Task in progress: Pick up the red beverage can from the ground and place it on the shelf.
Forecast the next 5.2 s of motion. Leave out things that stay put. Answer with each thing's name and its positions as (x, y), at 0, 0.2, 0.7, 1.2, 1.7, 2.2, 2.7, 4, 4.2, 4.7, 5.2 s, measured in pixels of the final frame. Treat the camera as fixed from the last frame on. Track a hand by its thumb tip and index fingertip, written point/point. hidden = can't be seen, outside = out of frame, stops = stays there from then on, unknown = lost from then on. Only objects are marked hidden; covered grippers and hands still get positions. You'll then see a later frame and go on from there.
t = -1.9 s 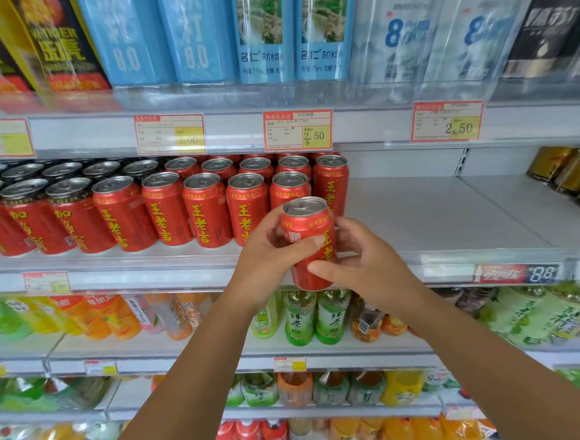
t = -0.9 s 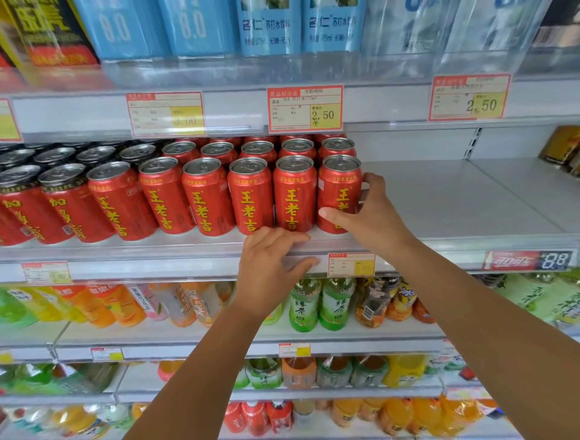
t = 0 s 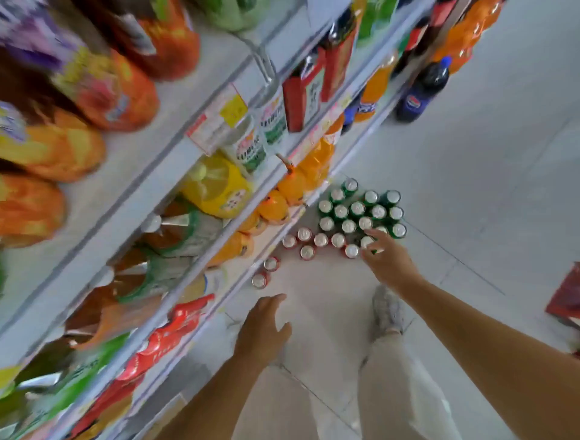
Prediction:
red beverage can: (352, 251) (352, 251) (352, 251) (344, 255) (348, 210) hidden hidden hidden hidden hidden hidden
red beverage can: (307, 252) (307, 252) (307, 252) (309, 252) (284, 232) hidden hidden hidden hidden hidden hidden
left hand: (291, 319)/(286, 291) (303, 294)/(299, 277) (318, 263)/(303, 243) (318, 257)/(305, 243) (306, 249)/(281, 208) unknown
right hand: (359, 247)/(362, 230) (355, 264)/(363, 251) (342, 258)/(356, 240) (339, 259)/(353, 249) (341, 228)/(361, 190) unknown

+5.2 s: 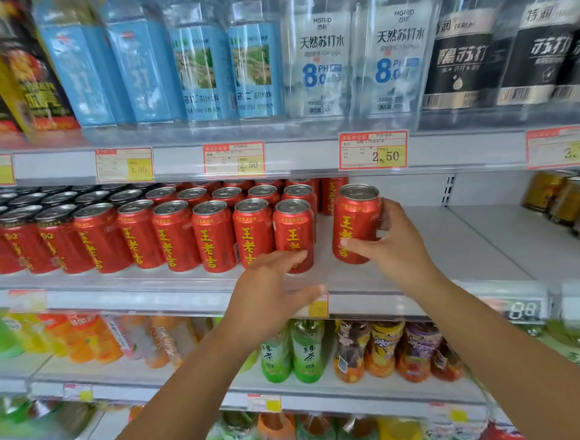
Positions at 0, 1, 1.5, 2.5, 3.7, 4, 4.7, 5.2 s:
red beverage can: (355, 223) (333, 204) stops
red beverage can: outside outside outside outside outside outside (378, 229) (343, 222)
red beverage can: outside outside outside outside outside outside (307, 270) (300, 282)
left hand: (327, 289)/(309, 249) (317, 308)/(304, 277) (366, 374)/(366, 338) outside outside outside/(467, 397) (321, 271)/(309, 234) (317, 280)/(308, 245)
right hand: (340, 243)/(361, 202) (327, 217)/(344, 195) (405, 285)/(401, 269) outside outside outside (365, 231)/(387, 202) (333, 245)/(358, 216)

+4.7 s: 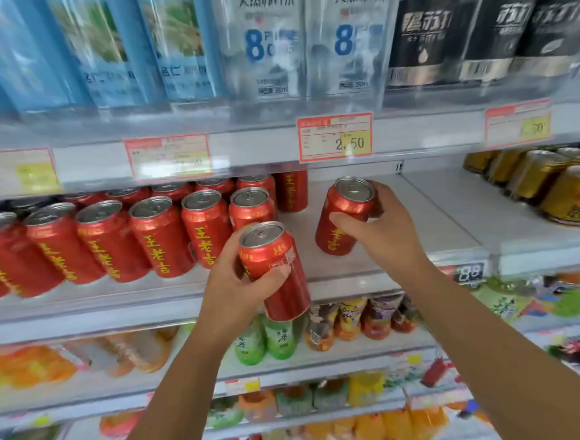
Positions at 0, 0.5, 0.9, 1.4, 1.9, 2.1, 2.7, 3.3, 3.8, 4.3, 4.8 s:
red beverage can: (344, 216) (305, 208) (296, 199) (296, 181) stops
red beverage can: (275, 271) (271, 282) (273, 281) (283, 267) (312, 220) (309, 226) (301, 222) hidden hidden hidden hidden
left hand: (290, 272)/(273, 229) (286, 279)/(272, 239) (287, 275)/(273, 238) (304, 268)/(279, 229) (272, 280)/(259, 256) (274, 288)/(266, 271) (274, 288)/(265, 268) outside outside outside outside
right hand: (331, 217)/(351, 184) (297, 231)/(321, 195) (286, 218)/(309, 192) (274, 309)/(296, 242) (295, 250)/(317, 200) (295, 254)/(309, 210) (293, 246)/(320, 199) (475, 439)/(469, 424) outside outside outside

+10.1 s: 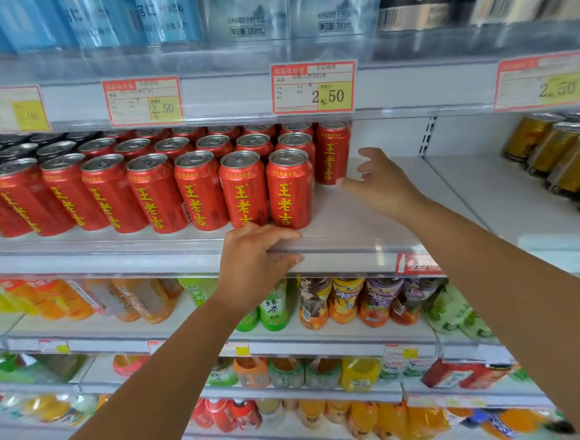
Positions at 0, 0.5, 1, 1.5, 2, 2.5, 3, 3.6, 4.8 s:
red beverage can: hidden outside outside outside outside outside (480, 296) (358, 187) (327, 148)
red beverage can: hidden outside outside outside outside outside (373, 276) (263, 225) (303, 212)
left hand: (300, 255)/(298, 232) outside outside outside outside outside (396, 309)/(379, 265) (267, 228)/(265, 208) (314, 228)/(301, 194)
right hand: (335, 180)/(357, 152) outside/(478, 439) outside outside outside outside (453, 306)/(500, 274) (339, 191)/(364, 162) (304, 240)/(311, 180)

